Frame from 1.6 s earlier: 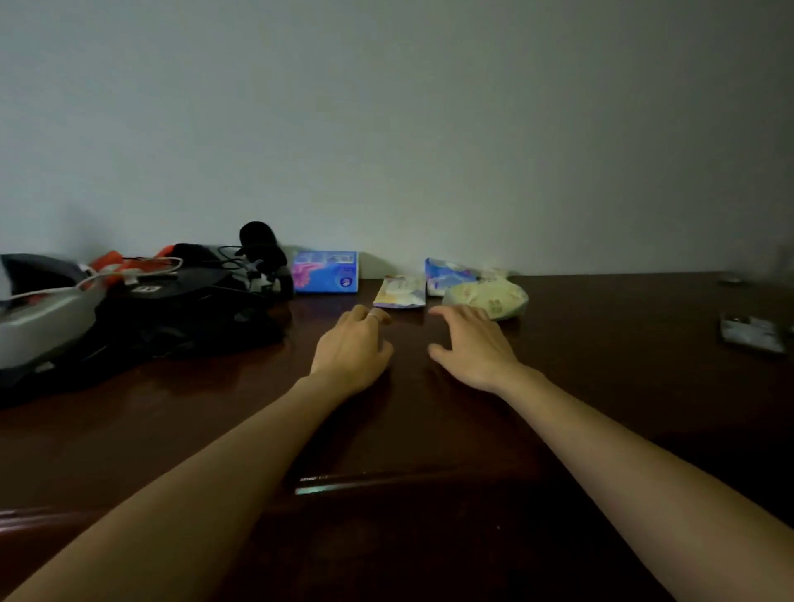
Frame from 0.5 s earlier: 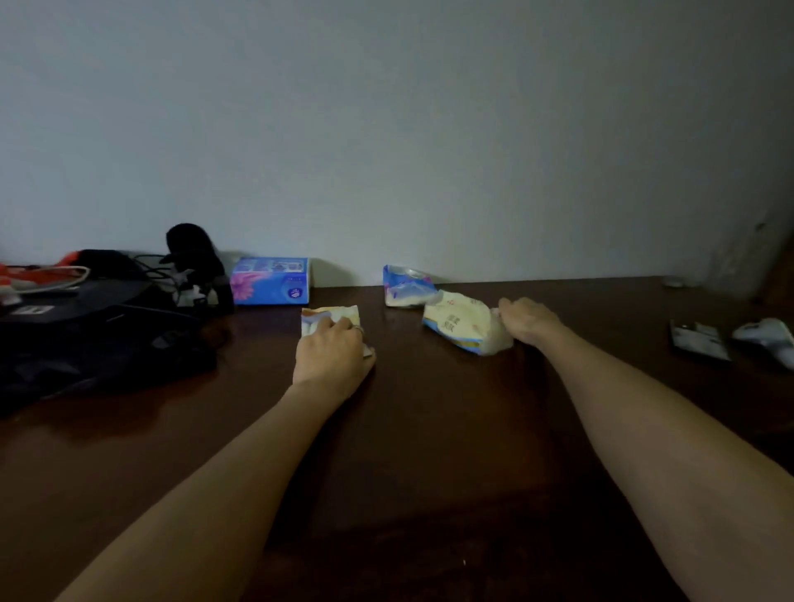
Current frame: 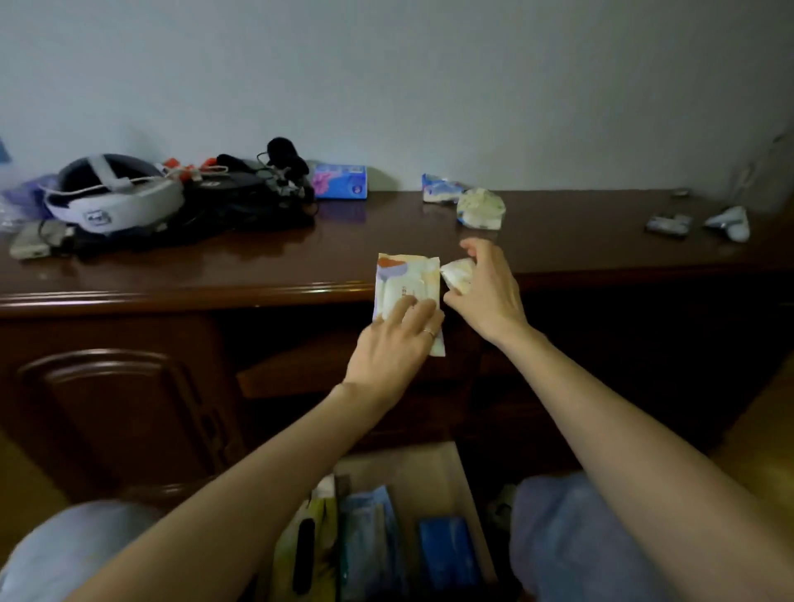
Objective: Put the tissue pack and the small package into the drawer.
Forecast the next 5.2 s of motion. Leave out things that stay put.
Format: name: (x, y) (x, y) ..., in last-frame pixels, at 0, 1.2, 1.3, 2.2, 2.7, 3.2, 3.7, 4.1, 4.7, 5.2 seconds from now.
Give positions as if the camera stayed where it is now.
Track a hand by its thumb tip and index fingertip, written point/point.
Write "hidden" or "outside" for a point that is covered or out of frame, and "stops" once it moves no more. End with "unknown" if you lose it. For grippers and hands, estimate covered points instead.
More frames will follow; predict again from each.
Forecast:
cream wipes pack with orange and purple patches: (408, 302) (268, 513) (264, 513) (287, 498) (333, 515) (301, 521) (298, 523) (309, 520) (339, 519) (300, 520)
small pocket tissue packet: (458, 274) (315, 484) (315, 484) hidden hidden hidden hidden hidden hidden (325, 474)
teal and white wipes pack: (367, 552) (367, 552) (367, 552) (367, 552) (367, 552) (358, 554) (359, 548) (363, 522) (340, 525) (296, 529)
pale wipes pack with brown patch: hidden (361, 572) (361, 572) (361, 572) (361, 572) (361, 572) (361, 572) (361, 572) (360, 560) (360, 550)
left hand: (406, 348)/(428, 311) (275, 573)/(285, 521) (281, 571)/(280, 523) (290, 545)/(304, 505) (324, 510)/(319, 513) (288, 518)/(288, 520) (286, 521)/(284, 522) (297, 516)/(292, 516) (336, 519)/(330, 515) (293, 526)/(288, 521)
right hand: (448, 295)/(462, 252) (317, 483)/(320, 486) (321, 483)/(324, 480) (315, 467)/(318, 477) (349, 475)/(347, 494) (357, 544)/(374, 525) (352, 542)/(361, 544) (373, 509)/(381, 506) (354, 502)/(352, 504) (364, 561)/(363, 565)

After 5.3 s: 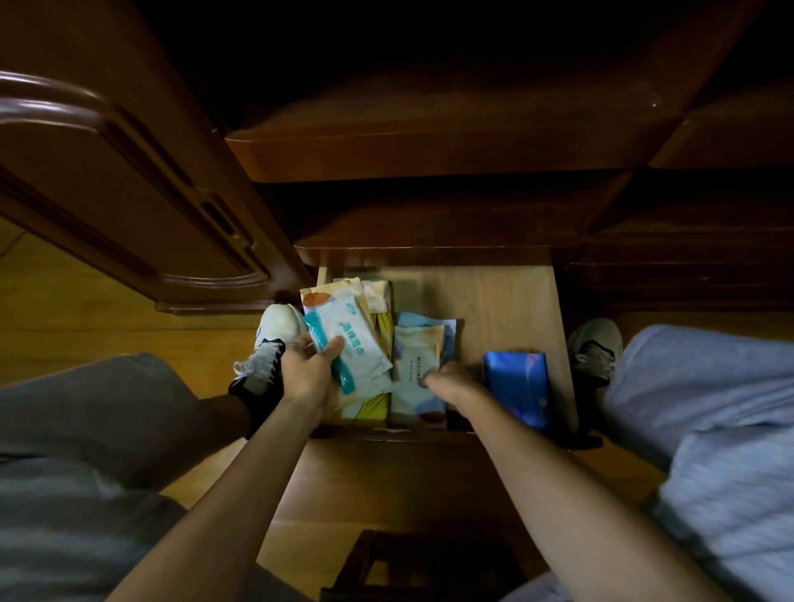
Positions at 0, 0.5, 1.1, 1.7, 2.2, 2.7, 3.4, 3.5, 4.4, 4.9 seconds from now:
cream wipes pack with orange and purple patches: (346, 343) (351, 347) (367, 349) (370, 347) (369, 350) (421, 347) (421, 361) (420, 361) (420, 382) (420, 382)
teal and white wipes pack: (347, 344) (352, 348) (366, 349) (369, 350) (368, 353) (420, 352) (419, 366) (419, 368) (414, 406) (414, 406)
left hand: (341, 343)/(334, 335) (345, 347)/(337, 340) (358, 346)/(349, 339) (361, 350)/(350, 342) (359, 351)/(351, 344) (406, 347)/(395, 338) (368, 365)/(363, 347) (368, 367)/(363, 348) (377, 384)/(366, 348) (325, 122)/(347, 85)
right hand: (423, 379)/(424, 381) (423, 387)/(429, 376) (421, 372)/(451, 352) (435, 362)/(440, 352) (432, 363)/(443, 356) (422, 342)/(424, 339) (422, 360)/(431, 359) (423, 359)/(430, 362) (412, 365)/(447, 336) (521, 129)/(497, 131)

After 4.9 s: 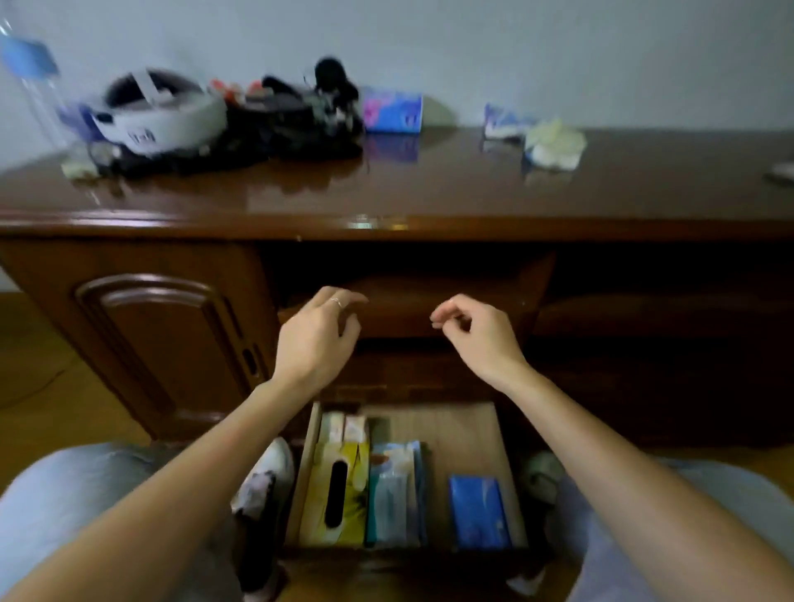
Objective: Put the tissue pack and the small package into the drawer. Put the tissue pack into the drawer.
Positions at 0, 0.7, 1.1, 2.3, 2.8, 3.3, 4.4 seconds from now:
soft yellow tissue pack: (555, 145) (555, 145) (558, 134) (451, 381) (421, 444) (402, 447) (437, 436)
crumpled blue tissue pack: (507, 123) (507, 123) (510, 117) (408, 413) (383, 438) (373, 458) (410, 429)
left hand: (353, 313)/(364, 298) (465, 152)/(468, 133) (511, 136)/(516, 119) (417, 418)/(424, 430) (377, 451)/(339, 412) (376, 469)/(372, 453) (426, 416)/(423, 427)
right hand: (445, 318)/(433, 319) (530, 144)/(545, 124) (539, 144)/(551, 144) (458, 406)/(456, 407) (422, 458)/(426, 461) (395, 470)/(398, 469) (476, 432)/(489, 424)

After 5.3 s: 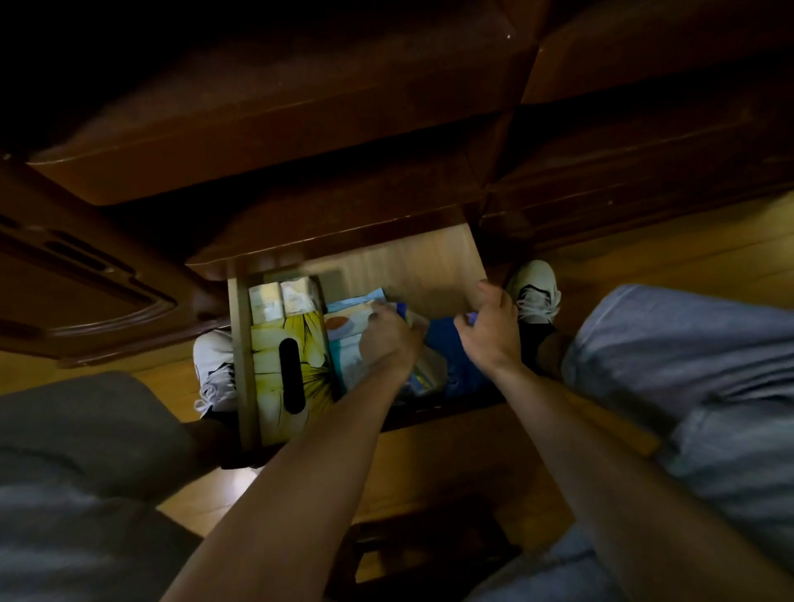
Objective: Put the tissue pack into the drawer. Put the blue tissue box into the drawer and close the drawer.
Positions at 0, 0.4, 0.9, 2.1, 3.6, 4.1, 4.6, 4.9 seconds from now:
soft yellow tissue pack: (419, 357) (416, 350) (383, 298) (376, 259) (348, 266) stops
crumpled blue tissue pack: (403, 344) (392, 347) (355, 282) (373, 277) (352, 288) stops
left hand: (420, 320)/(381, 309) (402, 313)/(373, 312) (358, 274)/(356, 288) (302, 295)/(291, 283) outside outside outside outside
right hand: (456, 316)/(479, 286) (430, 325)/(433, 293) (378, 290)/(379, 296) (388, 261)/(395, 264) outside outside outside outside

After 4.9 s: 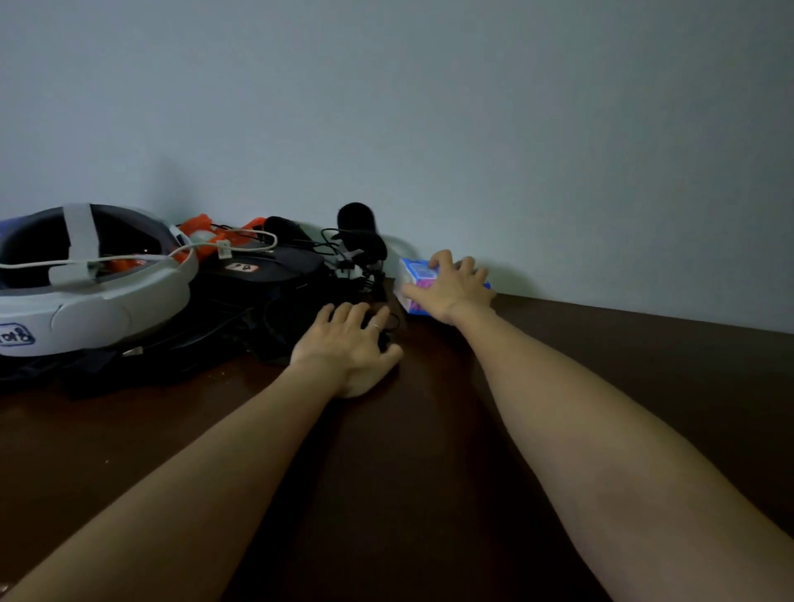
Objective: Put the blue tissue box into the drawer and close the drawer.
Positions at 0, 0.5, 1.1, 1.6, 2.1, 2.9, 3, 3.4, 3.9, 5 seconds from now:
blue tissue box with pink flower: (437, 288) (535, 457) hidden outside outside outside outside stops
left hand: (400, 344)/(386, 306) (480, 509)/(416, 332) outside outside outside outside outside outside outside outside
right hand: (401, 291)/(433, 274) (526, 417)/(518, 389) outside outside outside outside outside outside outside outside

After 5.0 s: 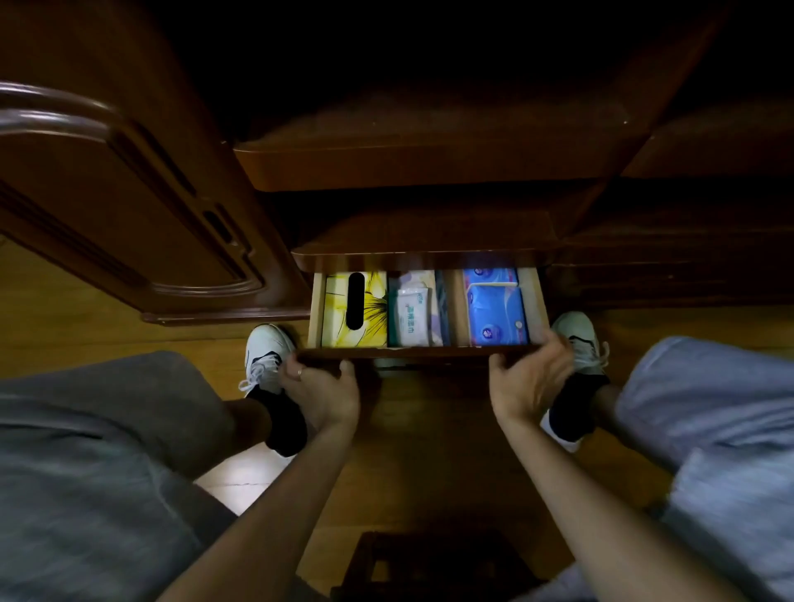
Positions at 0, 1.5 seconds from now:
wooden drawer: (424, 305) (420, 275)
left hand: (345, 360)/(298, 350) (370, 297)/(337, 274)
right hand: (491, 359)/(539, 334) (474, 300)/(506, 267)

